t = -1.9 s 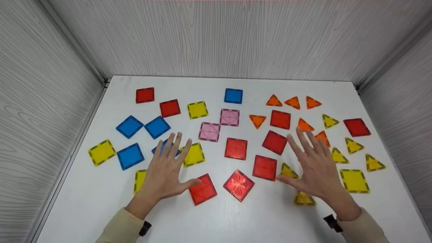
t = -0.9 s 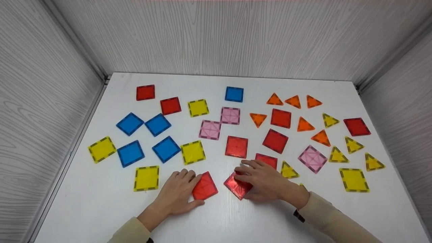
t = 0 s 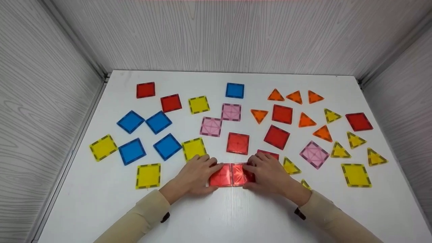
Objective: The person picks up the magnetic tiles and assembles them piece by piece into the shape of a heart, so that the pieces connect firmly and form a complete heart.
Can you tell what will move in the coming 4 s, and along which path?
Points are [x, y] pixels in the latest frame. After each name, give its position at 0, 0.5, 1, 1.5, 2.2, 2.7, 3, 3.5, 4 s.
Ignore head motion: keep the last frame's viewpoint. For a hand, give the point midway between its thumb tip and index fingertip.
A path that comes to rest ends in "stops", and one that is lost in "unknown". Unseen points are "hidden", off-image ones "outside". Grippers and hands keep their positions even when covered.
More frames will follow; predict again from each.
red square tile: [238, 143] [238, 143] [238, 147] [239, 154] stops
yellow square tile: [194, 148] [194, 148] [194, 148] [194, 148] [202, 149] [217, 153] stops
left hand: [218, 173] [216, 172] [213, 172] [212, 171] [199, 149] [215, 153] [213, 156] stops
right hand: [240, 174] [243, 156] [238, 147] [238, 154] [240, 160] [240, 160] [238, 147] [233, 119] [233, 112]

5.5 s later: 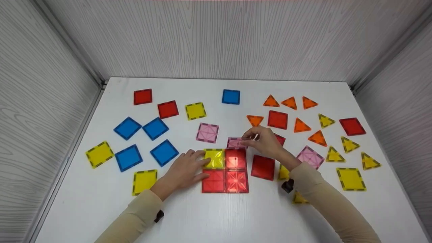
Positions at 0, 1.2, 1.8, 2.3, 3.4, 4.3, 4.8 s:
pink square tile: [207, 133] [206, 134] [209, 138] [215, 144] stops
blue square tile: [164, 153] [164, 153] [164, 153] [164, 153] [167, 153] [185, 151] [202, 154]
left hand: [208, 164] [206, 130] [205, 132] [213, 139] [174, 147] [189, 140] [200, 141]

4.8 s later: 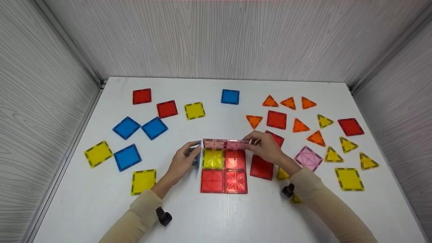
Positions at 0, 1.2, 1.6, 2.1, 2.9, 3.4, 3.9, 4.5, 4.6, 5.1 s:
red square tile: [213, 181] [201, 168] [199, 165] [201, 160] [204, 153] stops
red square tile: [236, 182] [218, 183] [213, 183] [208, 180] [206, 174] stops
red square tile: [235, 159] [232, 166] [231, 168] [229, 170] stops
yellow square tile: [213, 159] [215, 153] [216, 152] [219, 151] [225, 151] stops
pink square tile: [235, 144] [238, 152] [240, 156] [240, 161] [240, 165] stops
pink square tile: [214, 144] [222, 139] [225, 140] [231, 141] [238, 143] stops
blue square tile: [200, 154] [207, 141] [210, 137] [217, 136] [225, 135] stops
yellow square tile: [194, 111] [194, 111] [194, 111] [194, 111] [195, 110] [196, 111] [195, 116] [198, 135] [201, 138] [204, 140]
left hand: [199, 140] [205, 133] [205, 133] [209, 130] [198, 111] [200, 109] [197, 114] [201, 132] [204, 136] [208, 138]
right hand: [240, 140] [242, 153] [242, 156] [242, 162] [238, 164] stops

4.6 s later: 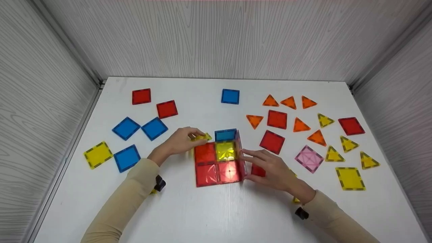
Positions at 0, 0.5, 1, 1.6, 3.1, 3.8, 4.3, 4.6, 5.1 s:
blue square tile: [230, 97] [230, 97] [230, 97] [230, 97] [217, 104] [216, 106] [195, 110] [184, 127] [193, 149]
left hand: [204, 136] [208, 139] [205, 132] [215, 108] [212, 111] [217, 106] [197, 104] [183, 118] [188, 138]

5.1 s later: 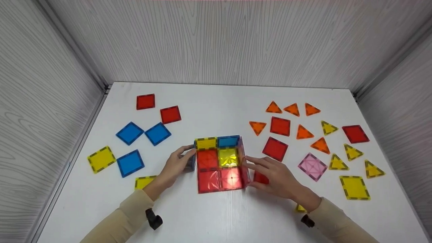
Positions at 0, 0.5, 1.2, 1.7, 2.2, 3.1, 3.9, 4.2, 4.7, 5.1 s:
red square tile: [207, 159] [208, 159] [212, 154] [217, 149] [217, 149] [217, 149] [217, 149] [217, 149] [217, 149] [224, 149]
red square tile: [209, 181] [208, 181] [206, 174] [206, 166] [205, 166] [205, 166] [205, 166] [205, 166] [206, 166] [207, 161]
red square tile: [232, 178] [231, 178] [228, 179] [225, 177] [225, 177] [225, 177] [225, 177] [225, 177] [225, 177] [219, 177]
yellow square tile: [228, 157] [229, 157] [232, 158] [235, 159] [234, 159] [234, 159] [234, 159] [234, 159] [234, 158] [236, 164]
pink square tile: [245, 172] [244, 172] [241, 178] [235, 180] [234, 180] [235, 181] [234, 180] [234, 180] [234, 180] [227, 185]
pink square tile: [242, 149] [241, 149] [245, 155] [246, 160] [246, 159] [246, 159] [246, 160] [246, 159] [245, 160] [246, 169]
blue square tile: [228, 141] [228, 142] [235, 142] [242, 144] [242, 144] [242, 144] [242, 144] [241, 143] [241, 144] [247, 151]
yellow square tile: [206, 144] [206, 143] [214, 138] [223, 134] [223, 135] [223, 135] [223, 135] [223, 135] [223, 134] [233, 136]
blue square tile: [196, 155] [196, 154] [200, 147] [208, 139] [208, 139] [208, 139] [208, 139] [208, 139] [208, 138] [218, 136]
yellow square tile: [146, 188] [146, 188] [146, 188] [146, 188] [147, 188] [169, 168] [193, 158] [195, 156] [196, 156] [200, 148]
left hand: [191, 144] [193, 147] [198, 140] [195, 138] [160, 173] [175, 165] [197, 145] [198, 145] [192, 151] [195, 141]
right hand: [243, 172] [241, 158] [241, 147] [244, 152] [244, 152] [244, 152] [245, 152] [244, 151] [245, 152] [248, 161]

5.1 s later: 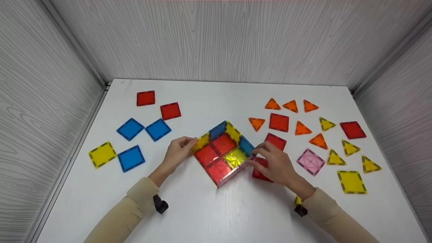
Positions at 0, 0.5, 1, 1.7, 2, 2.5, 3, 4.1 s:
red square tile: [207, 156] [210, 147] stops
red square tile: [219, 171] [211, 164] stops
pink square tile: [227, 179] [212, 174] stops
pink square tile: [245, 164] [236, 173] stops
blue square tile: [246, 146] [246, 157] stops
yellow square tile: [233, 132] [243, 138] stops
blue square tile: [217, 131] [230, 132] stops
yellow square tile: [200, 143] [209, 133] stops
blue square tile: [131, 158] [131, 158] [131, 158] [132, 158] [135, 157] [163, 147] [187, 141] [199, 142]
left hand: [195, 137] [202, 123] [188, 129] [137, 154] [138, 155] [165, 141] [186, 132] [180, 126]
right hand: [247, 156] [243, 168] stops

